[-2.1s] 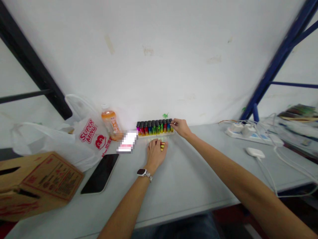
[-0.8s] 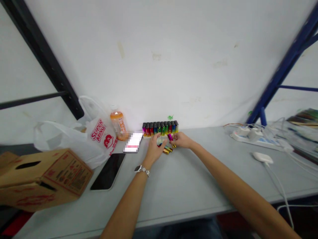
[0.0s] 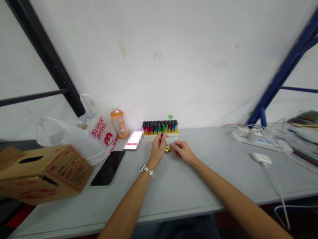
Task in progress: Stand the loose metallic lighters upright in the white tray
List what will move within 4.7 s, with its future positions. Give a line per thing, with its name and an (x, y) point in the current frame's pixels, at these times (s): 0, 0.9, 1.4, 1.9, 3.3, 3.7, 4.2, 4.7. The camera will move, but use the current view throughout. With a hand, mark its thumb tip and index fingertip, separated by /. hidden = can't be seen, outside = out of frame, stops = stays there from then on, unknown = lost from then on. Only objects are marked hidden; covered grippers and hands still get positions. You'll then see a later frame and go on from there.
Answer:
purple and gold metallic lighter: (162, 138) (165, 141) (177, 139) (178, 144) (166, 130) stops
blue and gold metallic lighter: (168, 148) (168, 148) (168, 148) (168, 148) (168, 148) (168, 148) (169, 137) (174, 141)
left hand: (165, 134)/(168, 139) (159, 132)/(169, 143) (153, 132)/(164, 138) (157, 132)/(165, 141) (168, 153)/(159, 142) (167, 153)/(159, 141) (170, 150)/(162, 137) (167, 141)/(167, 136)
right hand: (170, 144)/(172, 150) (167, 143)/(167, 137) (178, 132)/(173, 140) (179, 135)/(176, 147) (166, 128)/(165, 127) (166, 137)/(165, 132) (168, 141)/(169, 139) (168, 139)/(172, 149)

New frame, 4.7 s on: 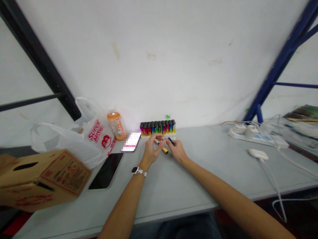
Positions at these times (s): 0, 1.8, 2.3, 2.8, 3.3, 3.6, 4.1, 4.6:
blue and gold metallic lighter: (171, 141) (164, 139) (171, 133) (167, 129) stops
red and gold metallic lighter: (163, 148) (163, 148) (163, 148) (163, 148) (163, 148) (164, 144) (171, 142) (167, 143)
left hand: (165, 141)/(164, 137) (159, 135)/(167, 134) (167, 141)/(162, 136) (168, 151)/(159, 142) (169, 153)/(161, 143) (169, 150)/(163, 138) (161, 142)/(159, 131) (167, 142)/(167, 139)
right hand: (165, 139)/(169, 149) (163, 141)/(168, 143) (171, 131)/(173, 129) (168, 128)/(167, 127) (168, 128)/(167, 126) (163, 135)/(165, 139) (165, 138)/(169, 147) (167, 137)/(167, 144)

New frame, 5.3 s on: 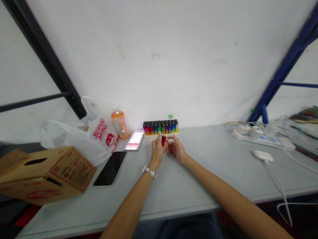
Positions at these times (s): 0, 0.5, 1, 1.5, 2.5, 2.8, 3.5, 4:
red and gold metallic lighter: (163, 141) (163, 142) (172, 137) (174, 128) hidden hidden hidden hidden
left hand: (161, 132)/(168, 143) (160, 133)/(165, 146) (160, 134)/(168, 142) (160, 134)/(169, 143) (167, 138)/(165, 133) (164, 132)/(159, 122) stops
right hand: (173, 135)/(167, 140) (169, 138)/(167, 142) (174, 132)/(177, 130) (174, 127)/(174, 128) (172, 129)/(171, 121) (164, 128)/(164, 122) stops

